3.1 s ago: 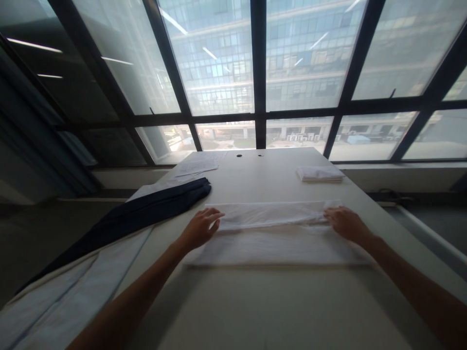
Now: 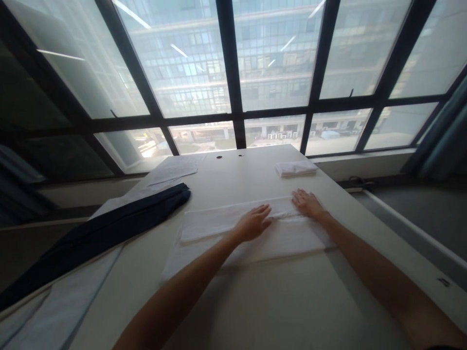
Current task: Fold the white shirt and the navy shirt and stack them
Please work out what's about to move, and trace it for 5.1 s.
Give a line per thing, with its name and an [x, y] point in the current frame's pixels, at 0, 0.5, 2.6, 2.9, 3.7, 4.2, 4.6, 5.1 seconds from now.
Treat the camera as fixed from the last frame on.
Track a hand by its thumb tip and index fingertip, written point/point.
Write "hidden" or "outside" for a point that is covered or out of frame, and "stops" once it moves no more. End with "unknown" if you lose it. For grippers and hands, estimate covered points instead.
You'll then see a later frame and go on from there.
white shirt: [250, 233] [250, 233] [226, 240] [219, 242] [235, 239] [236, 243] [234, 242] [230, 240]
left hand: [270, 223]/[271, 210] [279, 234]/[281, 218] [262, 202]/[267, 207] [267, 212]/[267, 205] [264, 204]/[263, 206] [267, 198]/[267, 189] [283, 220]/[286, 205] [280, 214]/[281, 204]
right hand: [294, 201]/[294, 193] [284, 203]/[283, 196] [261, 225]/[260, 220] [277, 237]/[271, 218] [308, 248]/[284, 231] [307, 254]/[288, 233] [280, 212]/[275, 203] [286, 199]/[284, 194]

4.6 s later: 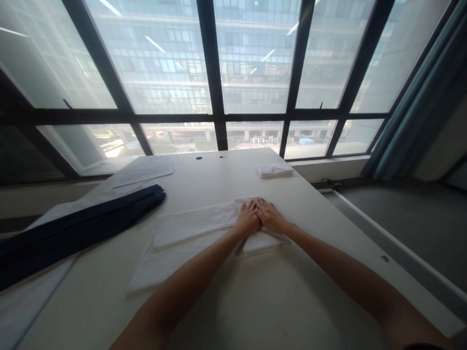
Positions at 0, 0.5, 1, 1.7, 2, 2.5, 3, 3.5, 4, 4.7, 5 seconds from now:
white shirt: [212, 238] [207, 236] [207, 236] [207, 236] [207, 236] [207, 236] [207, 236] [207, 239] [216, 237] [237, 231] [237, 231]
left hand: [262, 219]/[265, 205] [259, 214]/[261, 205] [250, 208]/[248, 201] [243, 205]/[241, 199] [237, 202]/[237, 194] [232, 217]/[231, 206] [165, 236]/[167, 227] [158, 240]/[148, 248] unknown
right hand: [260, 211]/[255, 203] [265, 199]/[264, 195] [263, 239]/[262, 221] [231, 272]/[233, 243] [244, 214]/[243, 203] [246, 217]/[245, 208] [246, 217]/[246, 209] [246, 218]/[246, 209] [246, 218]/[245, 210] [244, 218]/[243, 209] [243, 218]/[240, 210]

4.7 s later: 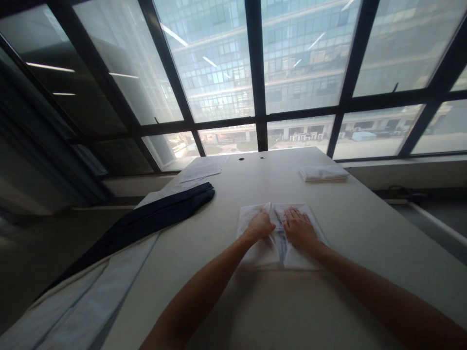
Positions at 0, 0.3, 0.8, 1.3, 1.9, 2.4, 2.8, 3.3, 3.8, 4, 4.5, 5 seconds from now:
white shirt: [279, 235] [280, 236] [278, 236] [278, 236] [278, 236] [278, 236] [278, 236] [282, 235] [276, 234] [271, 233] [251, 240] [252, 242]
left hand: [272, 226]/[271, 220] [277, 223]/[277, 227] [282, 247]/[288, 242] [259, 214]/[260, 204] [276, 227]/[275, 214] [277, 234]/[277, 221] [282, 231]/[280, 220] [282, 223]/[276, 210] [278, 233]/[276, 219] [279, 254]/[276, 233] [251, 207]/[262, 217] [245, 210]/[247, 213]
right hand: [286, 221]/[284, 211] [284, 222]/[281, 212] [276, 225]/[266, 215] [271, 231]/[265, 219] [285, 220]/[281, 214] [290, 253]/[281, 241] [324, 227]/[321, 223] [312, 228]/[305, 221] [298, 219]/[292, 209] [291, 217]/[285, 208] [245, 225]/[240, 220] [254, 216]/[256, 206]

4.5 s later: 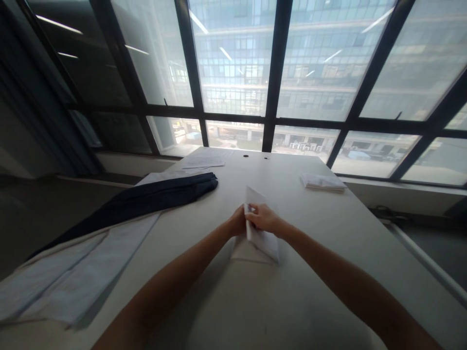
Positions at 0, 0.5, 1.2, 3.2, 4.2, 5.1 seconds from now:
white shirt: [255, 230] [253, 233] [256, 230] [273, 213] [279, 223] [275, 217]
left hand: [254, 201]/[264, 213] [247, 203]/[248, 207] [241, 208]/[240, 204] unknown
right hand: [250, 216]/[244, 211] [255, 210]/[257, 202] [261, 262]/[243, 245] [276, 224]/[262, 209] [293, 215]/[296, 209] [287, 236]/[277, 221]

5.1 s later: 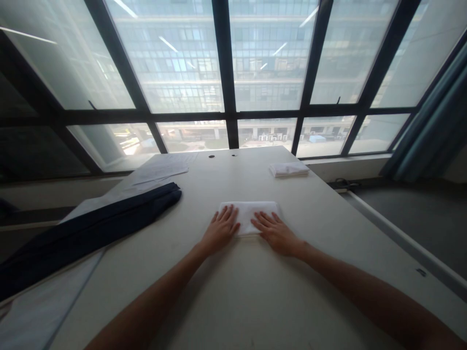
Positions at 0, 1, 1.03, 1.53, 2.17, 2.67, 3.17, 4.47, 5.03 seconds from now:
white shirt: [249, 217] [257, 211] [257, 210] [254, 204] [282, 167] [290, 159] [289, 162] [289, 166] [289, 166]
navy shirt: [98, 226] [98, 226] [98, 226] [98, 226] [98, 226] [98, 226] [98, 226] [98, 226] [41, 251]
left hand: [238, 224]/[237, 210] [238, 229]/[248, 219] [237, 229]/[248, 219] [234, 225]/[246, 214] [239, 220]/[245, 206] [238, 222]/[244, 208] [238, 222]/[244, 208] [233, 221]/[231, 209] [175, 212]/[166, 199]
right hand: [263, 232]/[252, 220] [278, 206]/[282, 210] [278, 206]/[282, 210] [272, 202]/[265, 203] [289, 170]/[294, 169] [295, 161]/[296, 159] [295, 160]/[297, 159] [234, 213]/[233, 203] [235, 217]/[231, 209]

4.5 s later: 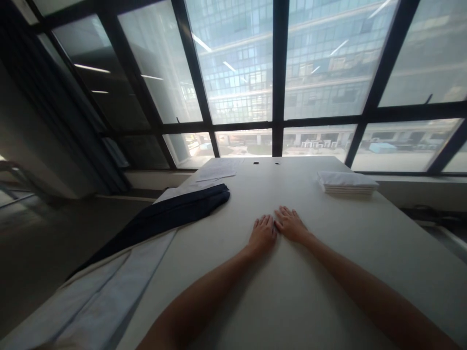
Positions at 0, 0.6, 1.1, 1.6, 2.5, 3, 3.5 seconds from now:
navy shirt: [164, 216] [168, 216] [165, 218] [172, 217] [178, 217] [221, 189] [244, 206]
left hand: [275, 229]/[274, 217] [224, 209]/[219, 196] [207, 195]/[206, 193] [228, 199]/[228, 197] [200, 220]/[202, 208] [178, 222]/[183, 209] [206, 226]/[217, 217]
right hand: [276, 222]/[275, 211] [277, 225]/[273, 216] [277, 225]/[273, 216] [276, 224]/[273, 212] [213, 209]/[211, 211] [252, 165]/[246, 163] [292, 193]/[285, 192]

